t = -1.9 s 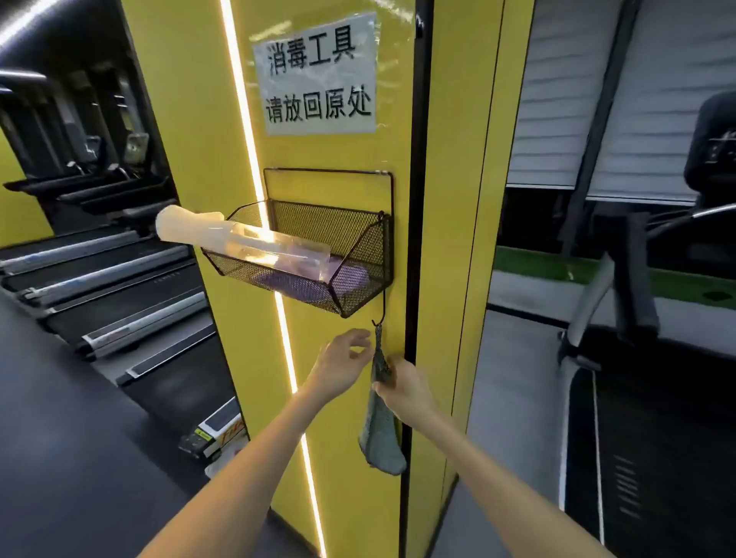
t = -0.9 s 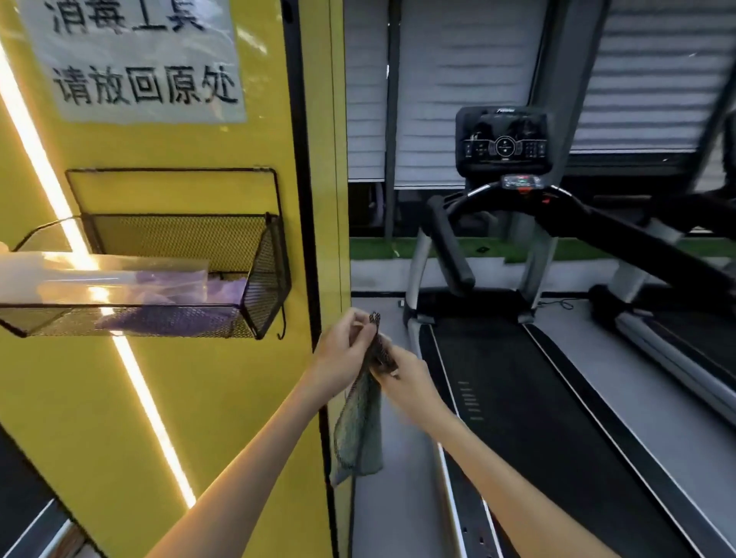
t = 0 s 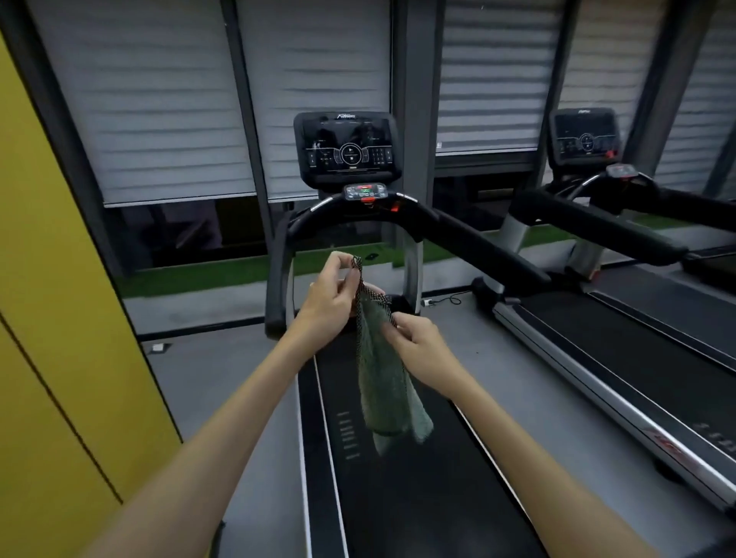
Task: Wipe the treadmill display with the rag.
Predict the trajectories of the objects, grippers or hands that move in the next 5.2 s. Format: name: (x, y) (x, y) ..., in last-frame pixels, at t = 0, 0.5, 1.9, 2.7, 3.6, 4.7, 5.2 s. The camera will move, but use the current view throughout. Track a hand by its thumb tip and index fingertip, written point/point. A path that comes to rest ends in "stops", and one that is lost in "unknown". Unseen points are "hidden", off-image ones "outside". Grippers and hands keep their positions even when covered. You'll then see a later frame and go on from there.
green cleaning rag: (386, 377) (394, 283) (371, 147) (363, 133) (363, 143) (364, 139) (361, 131)
left hand: (358, 265)/(362, 274) (388, 200)/(391, 203) (352, 110)/(353, 112) (350, 131)/(358, 144) (350, 139)/(348, 131) (361, 126)/(362, 130) (357, 125)/(360, 122)
right hand: (384, 323)/(400, 342) (398, 236)/(400, 252) (371, 131)/(369, 139) (374, 113)/(363, 117) (377, 140)/(382, 143) (362, 127)/(362, 130) (367, 124)/(368, 123)

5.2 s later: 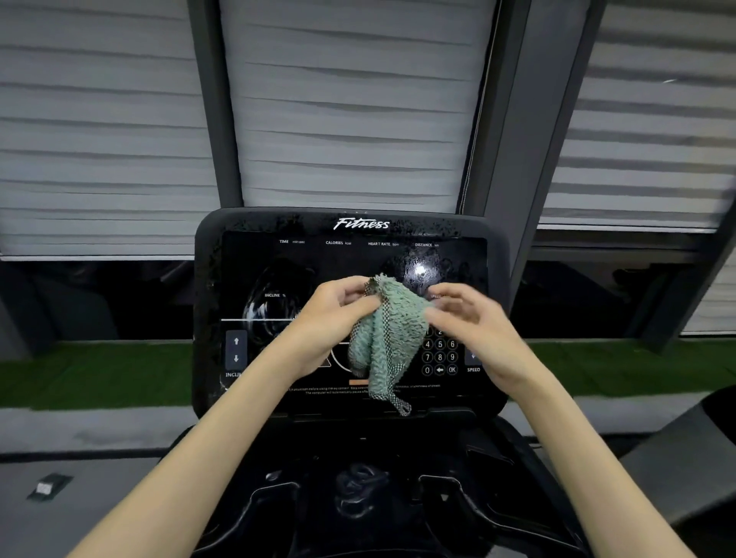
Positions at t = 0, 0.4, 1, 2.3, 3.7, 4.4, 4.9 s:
green cleaning rag: (390, 331) (397, 337) (423, 360) (477, 236) (476, 342) (482, 403) (477, 247)
left hand: (379, 300)/(393, 293) (369, 284)/(379, 275) (407, 352)/(411, 348) (376, 300)/(366, 266) stops
right hand: (419, 314)/(423, 293) (415, 328)/(403, 317) (430, 358)/(432, 352) (496, 256)/(483, 236) (490, 347)/(482, 331) (512, 424)/(485, 399) (502, 260)/(482, 248)

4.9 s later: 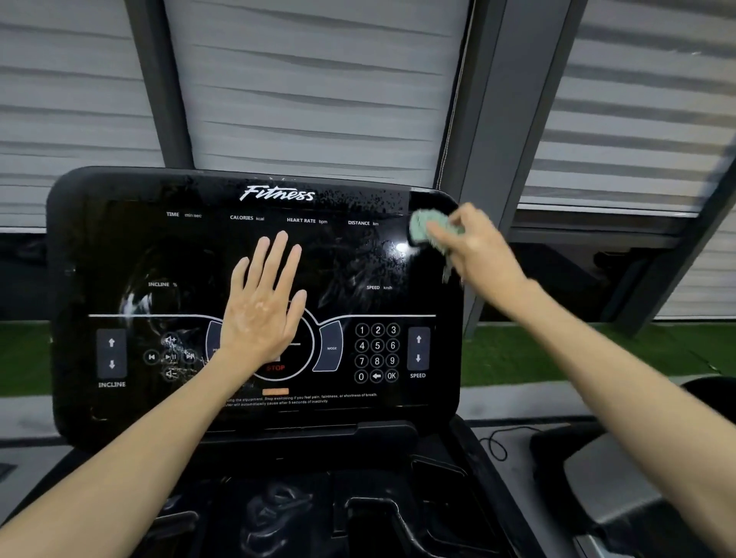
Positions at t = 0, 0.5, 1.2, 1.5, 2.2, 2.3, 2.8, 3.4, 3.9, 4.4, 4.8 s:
green cleaning rag: (428, 227) (400, 312) (402, 251) (396, 201) (386, 340) (385, 283) (373, 281) (366, 291) (352, 267) (344, 356) (340, 191)
left hand: (297, 290)/(289, 247) (297, 290)/(289, 247) (298, 290)/(289, 247) (298, 290)/(289, 247) (298, 290)/(288, 247) (298, 290)/(288, 247) (299, 290)/(289, 247) (299, 291)/(290, 247) (299, 291)/(289, 246) (299, 292)/(289, 247) (246, 232)/(236, 185)
right hand: (457, 244)/(432, 228) (432, 326)/(406, 308) (426, 259)/(404, 248) (430, 215)/(402, 199) (416, 352)/(387, 338) (413, 289)/(391, 283) (403, 295)/(376, 275) (363, 305)/(370, 283) (386, 280)/(354, 259) (373, 366)/(341, 350) (368, 210)/(342, 185)

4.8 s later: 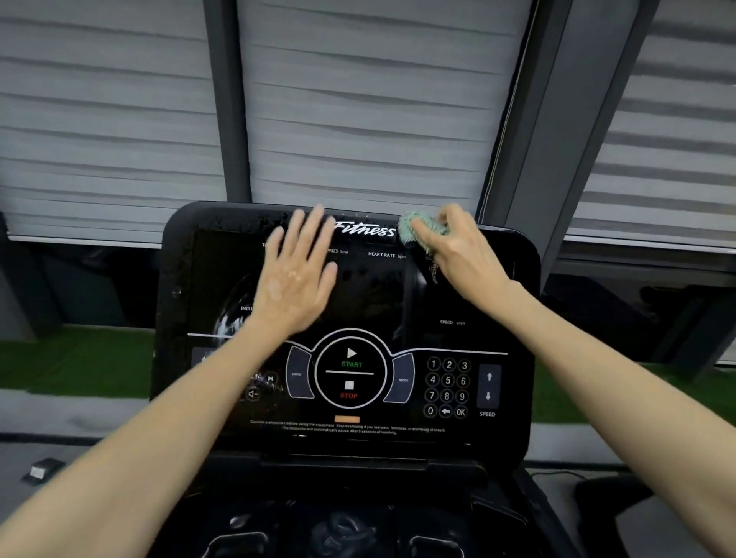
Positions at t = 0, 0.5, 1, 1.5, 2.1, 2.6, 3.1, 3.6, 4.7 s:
green cleaning rag: (417, 228) (399, 381) (399, 337) (393, 283) (381, 390) (388, 224) (361, 440) (369, 224) (339, 278)
left hand: (330, 264)/(324, 220) (290, 251)/(291, 211) stops
right hand: (443, 246)/(420, 223) (433, 402)/(398, 373) (423, 350)/(396, 330) (425, 302)/(396, 281) (409, 415)/(376, 387) (415, 243)/(391, 222) (394, 463)/(359, 438) (396, 236)/(372, 221) (364, 294)/(342, 277)

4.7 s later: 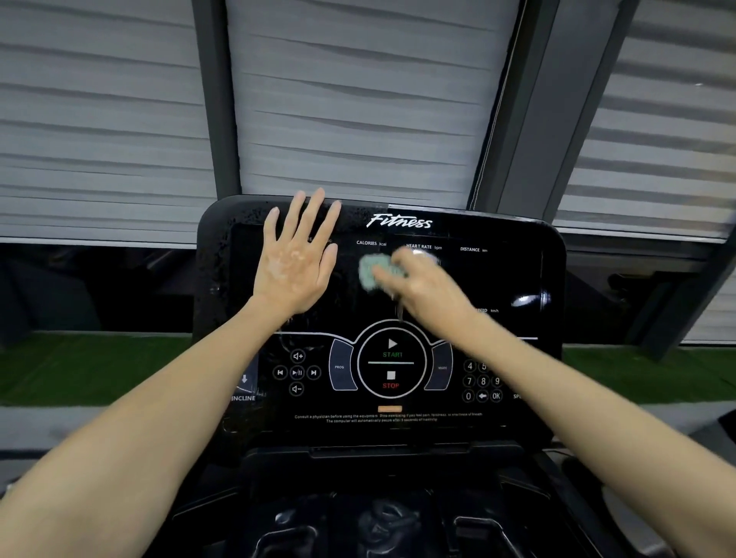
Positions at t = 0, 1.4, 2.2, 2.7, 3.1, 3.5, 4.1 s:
green cleaning rag: (376, 270) (343, 221) (319, 429) (309, 203) (287, 350) (281, 427) (351, 308)
left hand: (329, 244)/(329, 203) (244, 321)/(233, 278) (244, 322)/(232, 279) (244, 322)/(232, 277) (244, 321)/(232, 277) (242, 323)/(230, 279) (325, 283)/(342, 251)
right hand: (402, 285)/(380, 270) (377, 241)/(349, 221) (355, 454)/(318, 432) (343, 221)/(315, 201) (321, 366)/(288, 343) (312, 430)/(279, 419) (363, 294)/(344, 278)

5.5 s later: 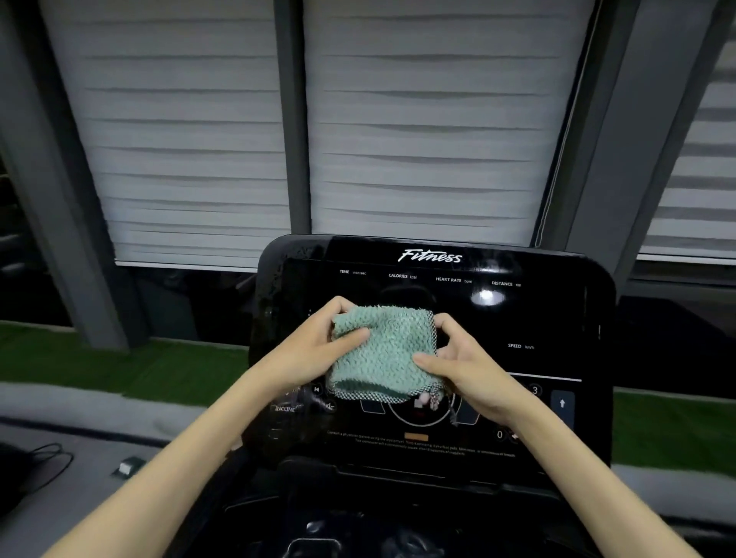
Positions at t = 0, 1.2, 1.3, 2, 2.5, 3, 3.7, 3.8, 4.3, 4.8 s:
green cleaning rag: (384, 351) (371, 340) (366, 344) (355, 341) (336, 322) (312, 226) (323, 239) (325, 244) (314, 345) (303, 425)
left hand: (369, 329)/(364, 326) (341, 329)/(351, 308) (344, 353)/(351, 315) (345, 327)/(328, 342) (344, 297)/(355, 304) (300, 241)/(307, 210) (292, 247)/(320, 232) (298, 257)/(322, 239) (279, 374)/(315, 344) (262, 467)/(308, 429)
right hand: (410, 355)/(411, 332) (410, 345)/(404, 315) (404, 350)/(397, 313) (386, 332)/(378, 338) (347, 331)/(333, 312) (421, 274)/(439, 245) stops

